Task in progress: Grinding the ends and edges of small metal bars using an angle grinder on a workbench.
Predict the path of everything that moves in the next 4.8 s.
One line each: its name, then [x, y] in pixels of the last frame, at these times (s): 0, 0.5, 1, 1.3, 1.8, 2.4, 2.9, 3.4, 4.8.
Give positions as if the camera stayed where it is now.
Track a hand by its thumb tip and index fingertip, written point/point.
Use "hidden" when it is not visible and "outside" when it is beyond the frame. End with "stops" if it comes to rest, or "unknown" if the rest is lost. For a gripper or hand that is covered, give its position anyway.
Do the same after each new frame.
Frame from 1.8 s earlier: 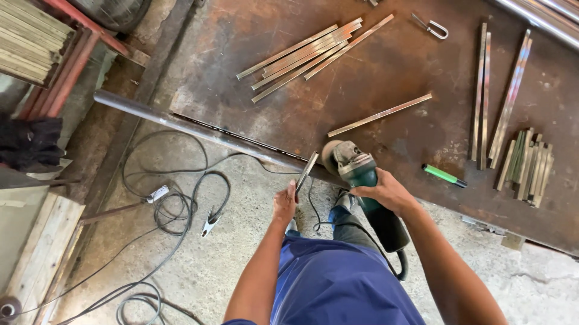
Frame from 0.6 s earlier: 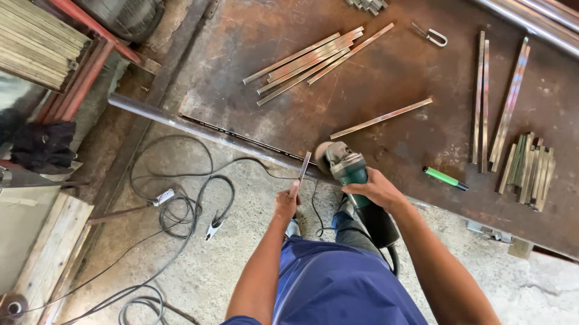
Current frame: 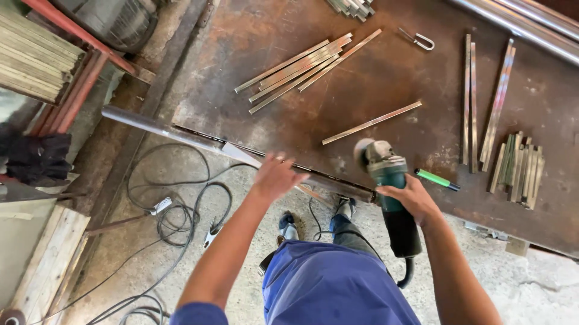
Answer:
green angle grinder: [391, 190] [395, 191] [362, 190] [352, 195] [342, 194] [344, 193] [344, 191] [398, 202] [346, 199]
small square metal bar: [276, 172] [286, 159] [288, 190] [286, 194] [282, 199] [288, 196] [293, 191] [302, 126] [336, 62]
small square metal bar: [372, 123] [372, 123] [372, 123] [372, 123] [372, 123] [372, 123] [372, 123] [372, 123] [294, 198]
left hand: [308, 175]/[293, 177] [310, 166]/[295, 142] [291, 192]/[290, 189] [292, 188]/[292, 187] [296, 186]/[294, 184] [293, 184]/[300, 188] [295, 180]/[298, 195] [318, 112]/[310, 120] [298, 192]/[302, 197]
right hand: [375, 191]/[385, 185] [379, 193]/[390, 187] [350, 195]/[359, 185] [337, 200]/[349, 190] [327, 201]/[338, 189] [329, 199]/[341, 189] [328, 197]/[339, 187] [380, 204]/[390, 199] [331, 205]/[341, 194]

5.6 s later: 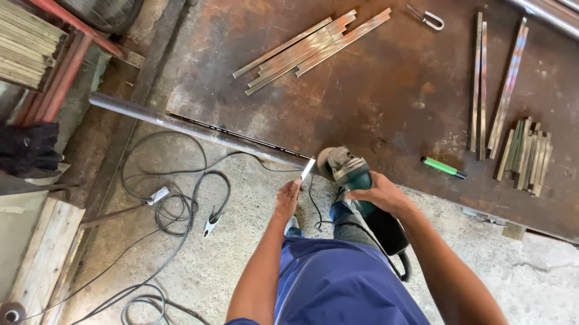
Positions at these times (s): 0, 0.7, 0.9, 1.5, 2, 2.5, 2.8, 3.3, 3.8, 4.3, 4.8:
green angle grinder: [361, 191] [362, 187] [357, 188] [354, 191] [429, 197] [439, 197] [415, 192] [353, 192] [357, 188] stops
small square metal bar: [296, 187] [297, 190] [298, 188] [296, 194] [303, 163] [329, 143] [306, 178] [298, 189] [293, 187] stops
left hand: [300, 181]/[303, 192] [299, 177]/[302, 195] [298, 174]/[304, 197] [292, 177]/[299, 197] [330, 166]/[328, 166] [335, 145]/[328, 139] [317, 176]/[312, 173] [301, 185]/[305, 191] [295, 182]/[296, 196] stops
right hand: [346, 197]/[357, 185] [345, 192]/[356, 181] [342, 194]/[353, 182] [338, 198]/[347, 185] [409, 195]/[417, 192] [419, 196]/[427, 192] [399, 195]/[408, 186] [338, 198]/[348, 187] [343, 192]/[352, 182] [341, 192]/[351, 181] [346, 190]/[353, 179]

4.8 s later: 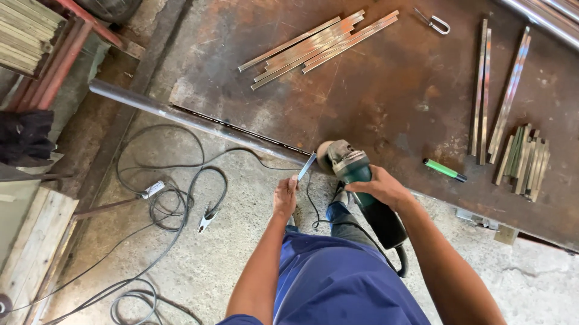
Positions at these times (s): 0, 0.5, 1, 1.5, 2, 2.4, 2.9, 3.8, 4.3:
green angle grinder: [361, 185] [365, 187] [363, 186] [385, 193] [477, 216] [513, 210] [531, 207] [519, 201] [441, 190]
small square metal bar: [295, 183] [293, 185] [292, 186] [275, 169] [309, 62] hidden hidden hidden hidden
long square metal bar: [479, 88] [479, 88] [479, 88] [479, 88] [479, 88] [479, 88] [473, 88] [477, 87] [318, 184]
left hand: [295, 177]/[297, 191] [292, 173]/[295, 189] [290, 174]/[295, 192] [277, 173]/[279, 183] [332, 80]/[309, 41] [324, 83]/[301, 50] [457, 105]/[449, 106] [445, 108]/[440, 112] [315, 183]/[313, 191]
right hand: [350, 187]/[357, 177] [353, 188]/[360, 179] [347, 190]/[356, 179] [365, 196]/[372, 185] [467, 214]/[465, 208] [505, 207]/[502, 200] [528, 201]/[523, 198] [528, 215]/[492, 186] [414, 203]/[421, 188]

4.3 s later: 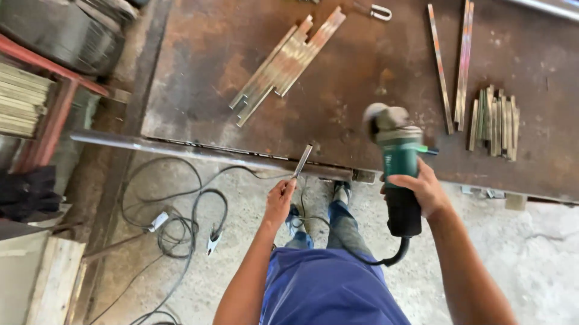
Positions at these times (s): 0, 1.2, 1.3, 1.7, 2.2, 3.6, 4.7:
green angle grinder: [400, 167] [337, 179] [341, 177] [339, 180] [336, 178] [496, 190] [411, 189]
long square metal bar: [293, 181] [289, 185] [290, 183] [289, 184] [289, 186] [409, 65] [414, 64]
long square metal bar: [441, 69] [441, 69] [441, 69] [441, 69] [441, 69] [441, 69] [306, 187]
left hand: [293, 181]/[295, 189] [288, 181]/[294, 191] [288, 180]/[295, 190] [288, 180]/[294, 191] [287, 180]/[294, 195] [409, 67]/[397, 72] [305, 190]/[304, 191]
right hand: [375, 184]/[384, 169] [326, 195]/[330, 175] [333, 193]/[336, 176] [329, 196]/[333, 177] [329, 191]/[331, 174] [489, 195]/[486, 186] [386, 204]/[398, 189]

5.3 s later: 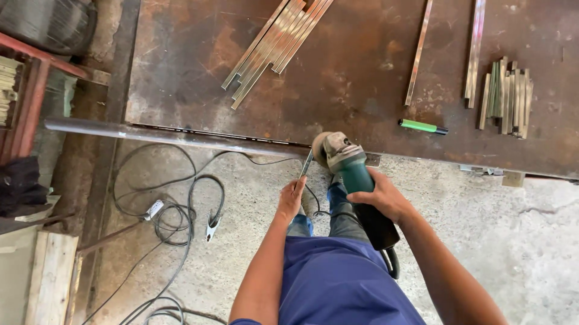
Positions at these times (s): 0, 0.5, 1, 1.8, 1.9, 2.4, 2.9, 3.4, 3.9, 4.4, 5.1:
green angle grinder: [357, 183] [362, 178] [353, 177] [354, 173] [348, 176] [353, 174] [362, 171] [413, 161] [428, 160] [358, 169] [349, 170]
long square metal bar: [299, 183] [296, 182] [296, 183] [296, 184] [296, 185] [293, 184] [284, 179] [284, 150] [301, 134] [289, 188] [290, 185]
left hand: [305, 177]/[305, 190] [300, 179]/[300, 192] [295, 178]/[299, 192] [294, 174]/[302, 192] [292, 175]/[301, 193] [287, 173]/[297, 195] [289, 177]/[293, 188] [258, 146]/[266, 151] [312, 135]/[304, 133] [290, 186]/[292, 198] [287, 183]/[294, 200]
right hand: [345, 202]/[350, 180] [349, 195]/[355, 174] [342, 195]/[346, 171] [344, 192]/[348, 172] [339, 195]/[342, 174] [343, 191]/[346, 173] [350, 193]/[353, 176] [389, 174]/[400, 167] [400, 174]/[410, 168] [344, 192]/[350, 174] [341, 186]/[344, 167]

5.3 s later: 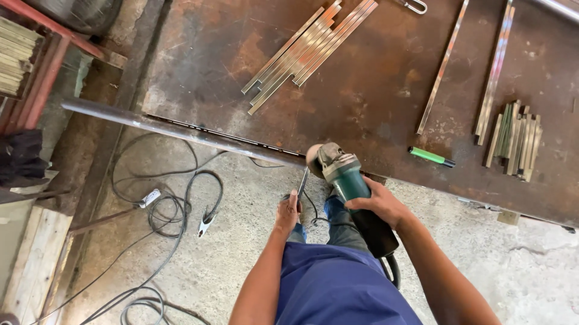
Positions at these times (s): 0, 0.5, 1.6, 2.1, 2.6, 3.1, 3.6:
green angle grinder: [353, 190] [358, 190] [361, 188] [450, 202] [511, 199] [525, 184] [531, 172]
long square metal bar: [298, 196] [298, 197] [296, 196] [306, 158] [361, 105] [412, 76] [409, 69]
left hand: [294, 190]/[301, 211] [297, 190]/[299, 210] [294, 189]/[300, 212] [311, 153]/[307, 163] [364, 109]/[362, 95] [397, 112]/[381, 111] [382, 117]/[380, 109]
right hand: [345, 208]/[347, 188] [344, 212]/[347, 192] [351, 208]/[351, 189] [438, 216]/[436, 198] [512, 210]/[498, 194] [528, 194]/[512, 183] [535, 182]/[518, 168]

